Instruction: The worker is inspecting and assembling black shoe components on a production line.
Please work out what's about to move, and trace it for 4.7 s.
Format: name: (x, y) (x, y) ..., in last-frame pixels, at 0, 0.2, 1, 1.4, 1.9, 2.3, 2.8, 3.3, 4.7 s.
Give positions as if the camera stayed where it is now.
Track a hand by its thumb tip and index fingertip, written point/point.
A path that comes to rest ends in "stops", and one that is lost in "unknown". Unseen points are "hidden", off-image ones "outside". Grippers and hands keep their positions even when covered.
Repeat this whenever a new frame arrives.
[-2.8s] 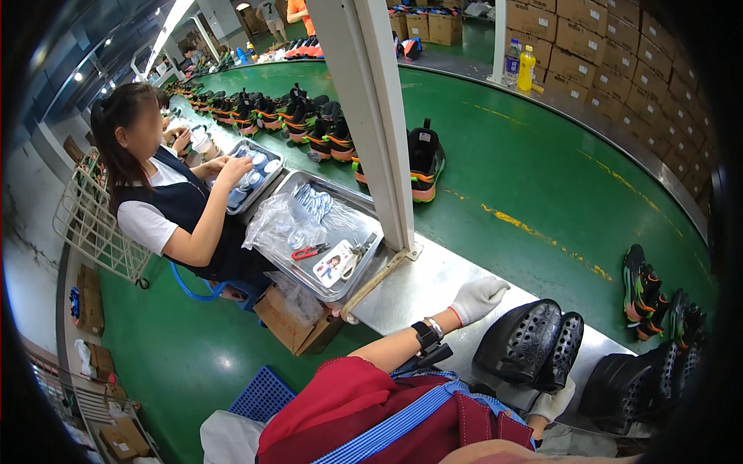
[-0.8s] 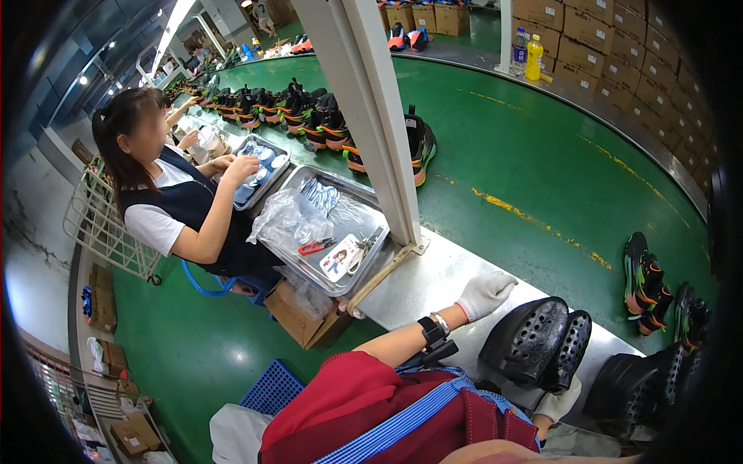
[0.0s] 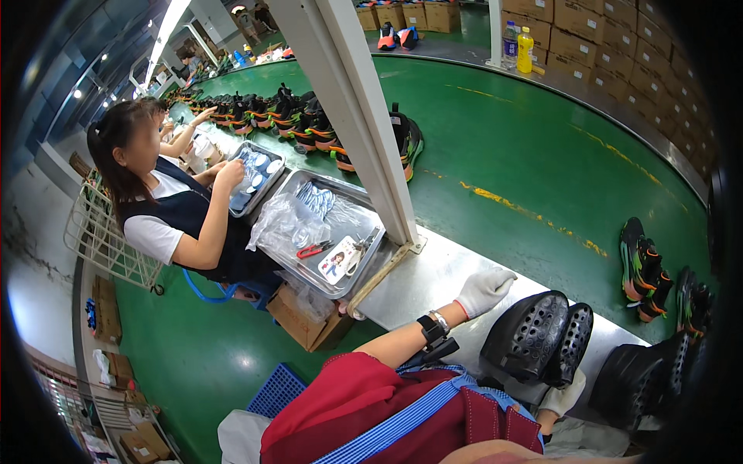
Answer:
pair of black, orange and green sneakers: (643, 269) (643, 269) (643, 269) (643, 269) (643, 272) (626, 258) (586, 232) (583, 230) (573, 227)
left hand: (509, 280)/(512, 280) (509, 282)/(511, 281) (490, 272)/(494, 272) (560, 245)/(557, 239) (633, 309)/(641, 286) (619, 287)/(618, 265) (581, 271)/(582, 241) (585, 276)/(581, 256) (564, 272)/(568, 252)
right hand: (559, 371)/(566, 364) (564, 371)/(569, 363) (560, 373)/(561, 367) (557, 375)/(557, 370) (548, 378)/(548, 375) (550, 374)/(549, 376) (555, 377)/(557, 370) stops

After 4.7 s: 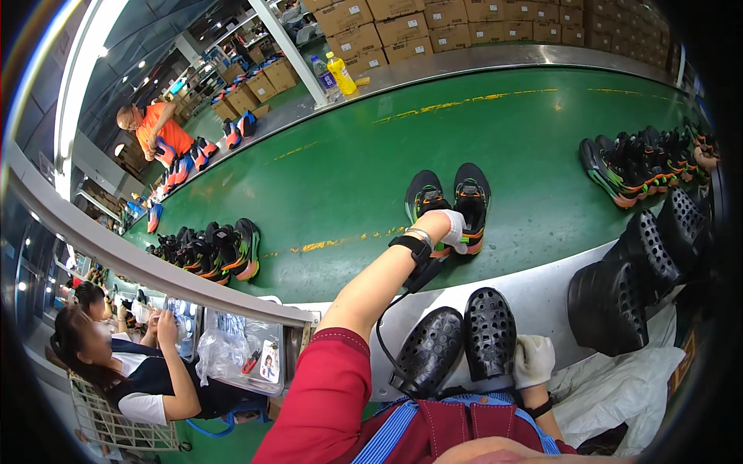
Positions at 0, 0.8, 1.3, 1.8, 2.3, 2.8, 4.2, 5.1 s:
pair of black, orange and green sneakers: (448, 209) (419, 209) (413, 213) (410, 214) (413, 216) (405, 218) (382, 223) (382, 223)
left hand: (462, 255)/(460, 232) (443, 242)/(427, 220) (409, 238)/(390, 214) (396, 253)/(385, 251) (391, 235)/(383, 227) (407, 245)/(397, 224) (369, 298)/(362, 283) (370, 296)/(368, 290)

